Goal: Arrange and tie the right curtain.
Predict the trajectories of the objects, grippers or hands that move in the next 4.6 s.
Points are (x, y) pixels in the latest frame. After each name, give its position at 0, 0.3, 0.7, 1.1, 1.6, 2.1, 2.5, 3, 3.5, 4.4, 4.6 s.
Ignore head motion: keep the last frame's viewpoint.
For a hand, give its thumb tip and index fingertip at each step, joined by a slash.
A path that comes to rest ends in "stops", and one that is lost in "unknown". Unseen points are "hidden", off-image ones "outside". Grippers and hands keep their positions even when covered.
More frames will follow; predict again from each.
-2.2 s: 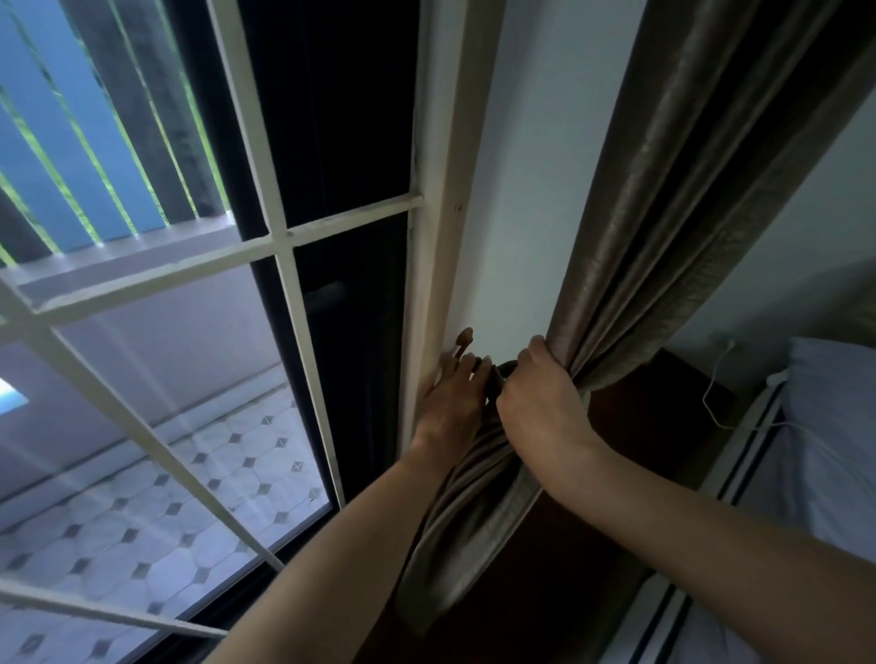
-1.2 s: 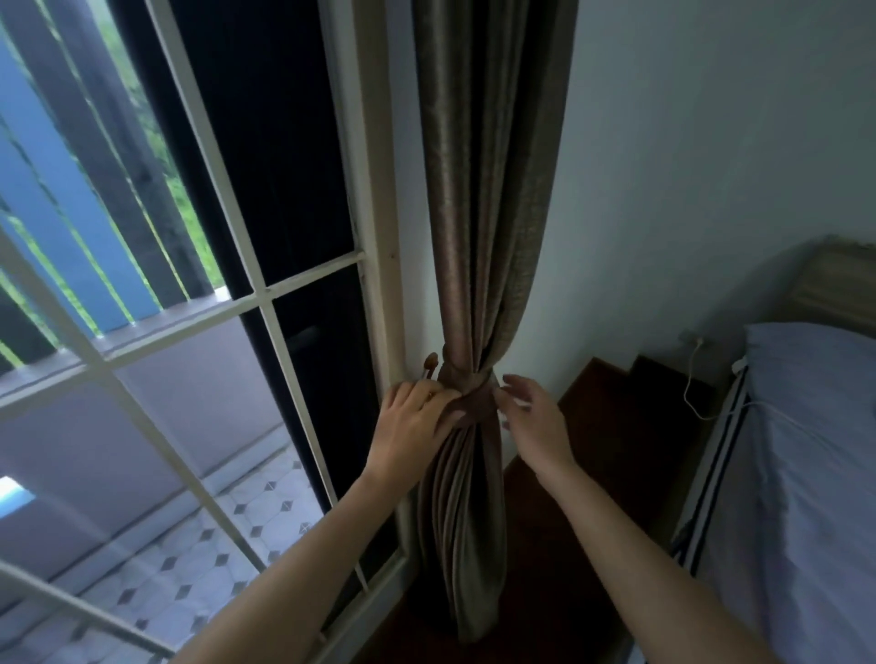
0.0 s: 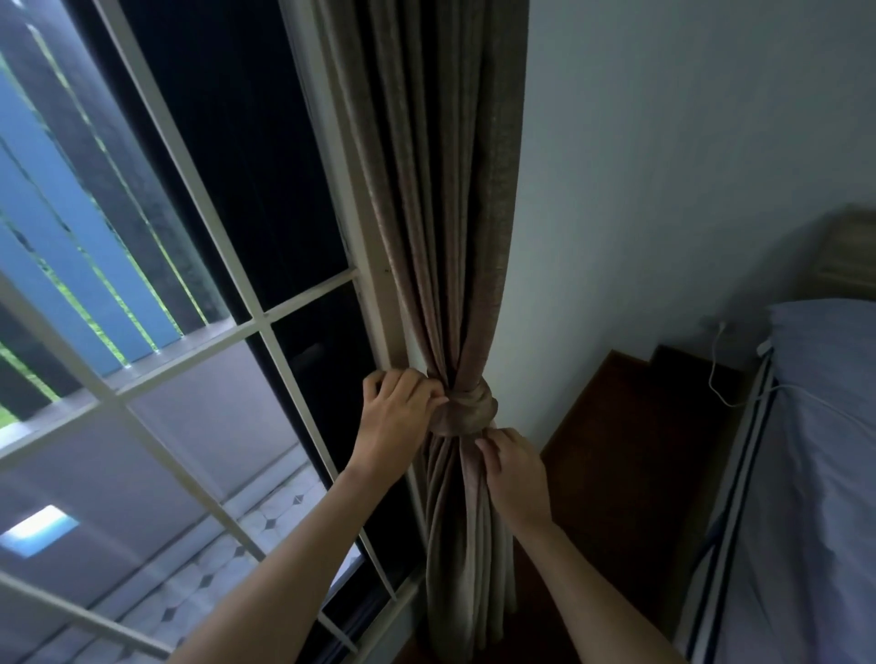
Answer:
brown pleated curtain: (452, 281) (466, 277) (464, 274) (461, 266) (475, 267) (475, 292) (468, 284) (452, 248) (454, 241) (468, 283) (468, 283)
left hand: (438, 394)/(432, 390) (455, 399)/(444, 392) (460, 392)/(459, 395) (443, 380)/(424, 364) (440, 394)/(444, 390) (450, 441)/(453, 459) (450, 441)/(452, 436) (455, 328)/(450, 329) (455, 331)/(451, 340) (314, 582)/(289, 528) outside
right hand: (484, 437)/(477, 436) (486, 440)/(495, 453) (501, 432)/(505, 448) (490, 367)/(503, 346) (504, 377)/(518, 373) (487, 436)/(482, 445) (503, 425)/(496, 420) (494, 333)/(485, 323) (498, 341)/(493, 328) (339, 582)/(377, 515) outside/(279, 645)

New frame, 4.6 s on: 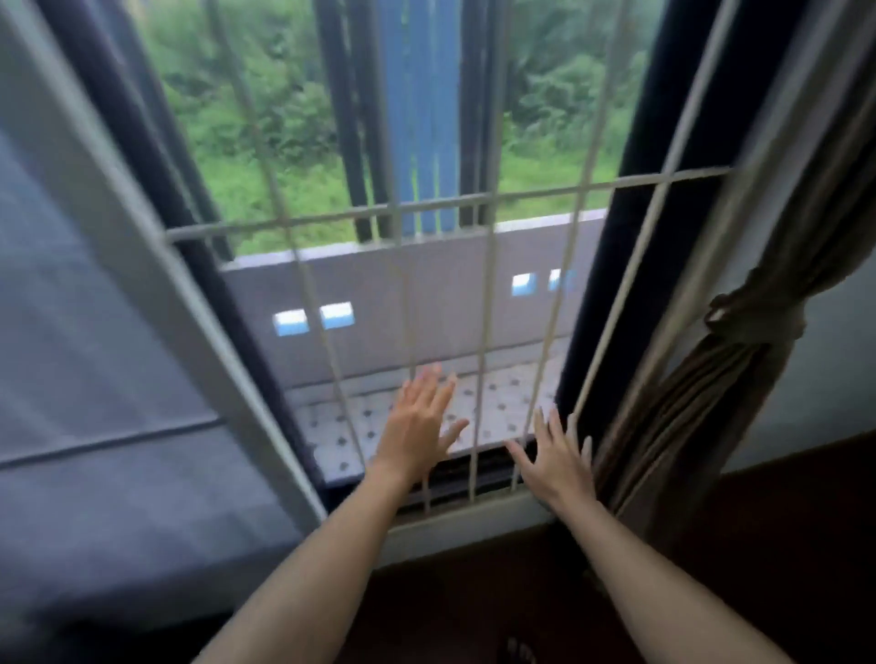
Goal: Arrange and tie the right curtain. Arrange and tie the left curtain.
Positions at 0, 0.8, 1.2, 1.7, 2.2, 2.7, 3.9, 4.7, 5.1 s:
left hand: (465, 420)/(449, 386) outside outside unknown
right hand: (509, 437)/(541, 404) outside outside unknown

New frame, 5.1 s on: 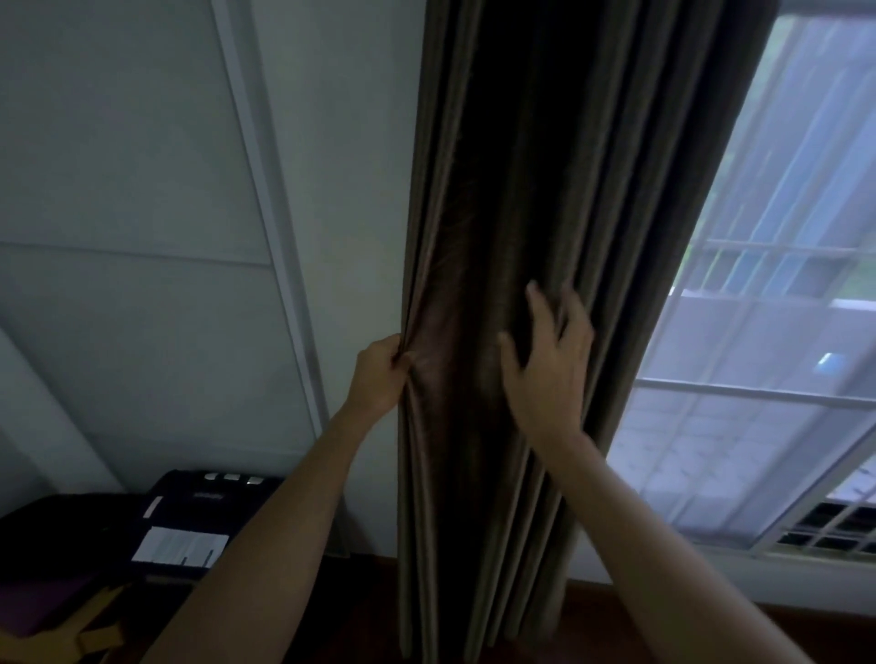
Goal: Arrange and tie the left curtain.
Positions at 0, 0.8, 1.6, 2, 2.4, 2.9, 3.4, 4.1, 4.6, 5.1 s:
brown pleated curtain: (527, 294) (534, 308) (548, 311) (532, 302) (541, 302) (538, 314) (547, 311) (549, 302) (550, 311) (554, 321)
left hand: (409, 349)/(413, 360) (423, 382)/(418, 397) (464, 393)/(448, 407) (441, 378)/(440, 394) (458, 382)/(450, 380) (457, 382)/(462, 389) (469, 376)/(460, 391) (477, 368)/(469, 383) (477, 372)/(465, 388) (475, 378)/(480, 388)
right hand: (510, 334)/(538, 289) (465, 439)/(469, 375) (459, 465)/(455, 408) (567, 297)/(588, 240) (525, 390)/(530, 331) (475, 444)/(470, 393) (468, 446)/(462, 395) (589, 344)/(611, 282) (503, 421)/(506, 365) (481, 431)/(482, 382)

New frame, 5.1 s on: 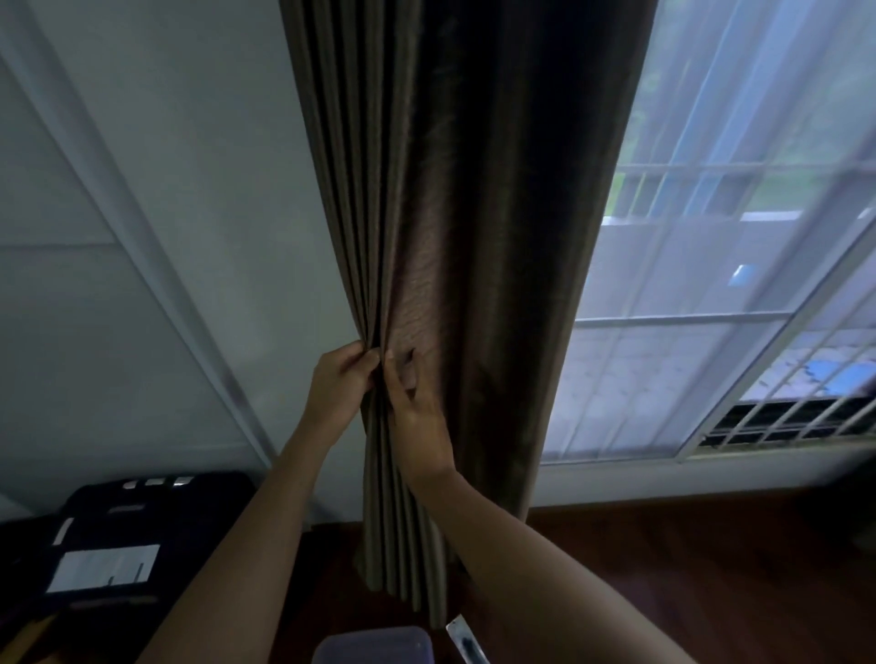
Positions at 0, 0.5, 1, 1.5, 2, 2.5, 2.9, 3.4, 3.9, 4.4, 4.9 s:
brown pleated curtain: (465, 274) (458, 271) (431, 270) (410, 272) (424, 273) (420, 274) (419, 280) (410, 271) (424, 256) (429, 271) (432, 280)
brown fabric tieback: hidden hidden hidden hidden (372, 361) (372, 361) (372, 361) (372, 361) (372, 361) (372, 361) (386, 411)
left hand: (377, 352)/(385, 362) (389, 351)/(380, 373) (390, 350)/(386, 365) (387, 349)/(387, 340) (408, 335)/(398, 354) (419, 346)/(415, 363) (416, 369)/(399, 352) (411, 393)/(414, 366) (407, 365)/(410, 362) (417, 357)/(422, 359) (384, 373)/(373, 375)
right hand: (395, 406)/(386, 355) (412, 382)/(402, 340) (500, 329)/(493, 265) (413, 411)/(404, 352) (375, 403)/(418, 353) (415, 397)/(419, 359) (441, 358)/(443, 334) (407, 379)/(409, 350) (424, 382)/(412, 354) (448, 369)/(445, 352) (452, 357)/(454, 334)

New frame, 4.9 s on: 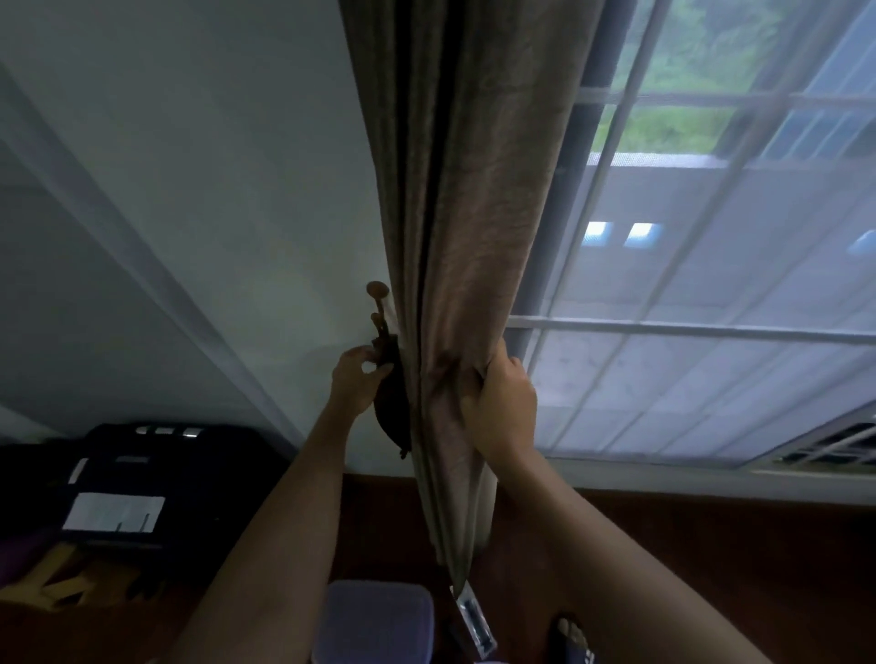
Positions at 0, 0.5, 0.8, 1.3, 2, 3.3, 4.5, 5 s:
brown pleated curtain: (456, 260) (448, 262) (437, 254) (433, 258) (439, 265) (429, 246) (387, 254) (400, 255)
brown fabric tieback: (391, 404) (383, 434) (435, 451) (428, 428) (450, 434) (479, 413) (444, 373) (401, 393)
left hand: (392, 361)/(380, 358) (393, 421)/(408, 424) (429, 422)/(439, 424) (439, 422)/(447, 439) (447, 411)/(413, 371) (449, 373)/(426, 366) (410, 382)/(391, 377) (388, 383)/(398, 380)
right hand: (472, 370)/(479, 336) (459, 378)/(464, 350) (442, 392)/(450, 339) (418, 407)/(441, 346) (432, 399)/(440, 356) (455, 389)/(460, 375) (420, 403)/(418, 363) (395, 412)/(408, 352)

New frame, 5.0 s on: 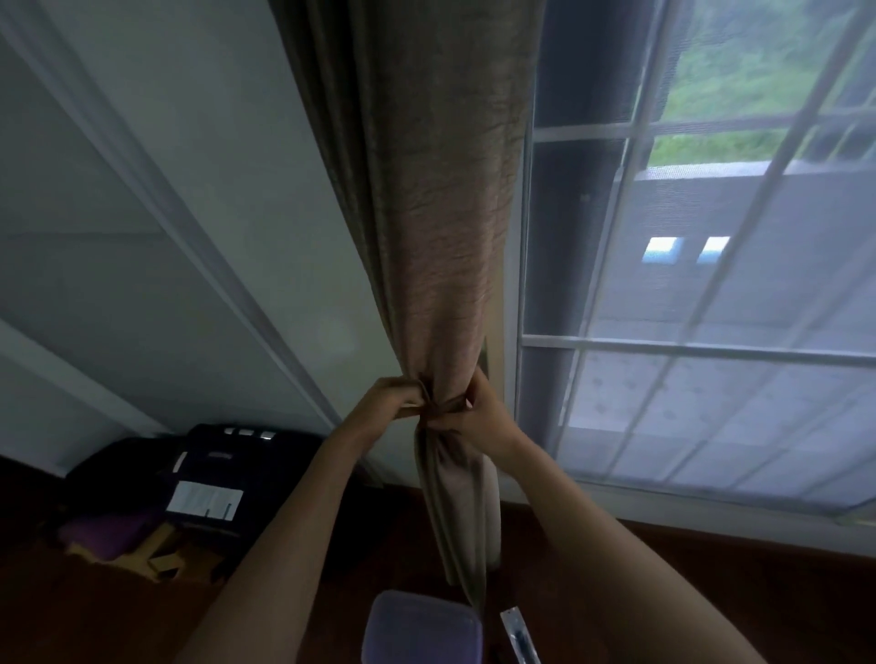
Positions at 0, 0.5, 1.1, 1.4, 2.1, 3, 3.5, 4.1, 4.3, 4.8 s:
brown pleated curtain: (438, 281) (447, 284) (466, 271) (510, 229) (476, 264) (481, 271) (466, 279) (478, 275) (470, 272) (346, 256)
brown fabric tieback: (438, 408) (441, 415) (439, 408) (451, 398) (441, 410) (442, 431) (443, 431) (521, 467) (528, 445) (477, 392)
left hand: (426, 397)/(435, 395) (435, 394)/(431, 364) (430, 370)/(425, 387) (441, 371)/(437, 373) (403, 368)/(395, 381) (407, 440)/(419, 433) (422, 396)/(431, 407) (561, 403)/(579, 388) (525, 385)/(520, 338) (410, 380)/(396, 380)
right hand: (430, 425)/(445, 369) (439, 428)/(453, 369) (434, 415)/(459, 375) (456, 412)/(468, 376) (448, 421)/(463, 383) (435, 428)/(440, 442) (445, 445)/(454, 438) (524, 467)/(516, 462) (559, 453)/(547, 451) (556, 383)/(557, 375)

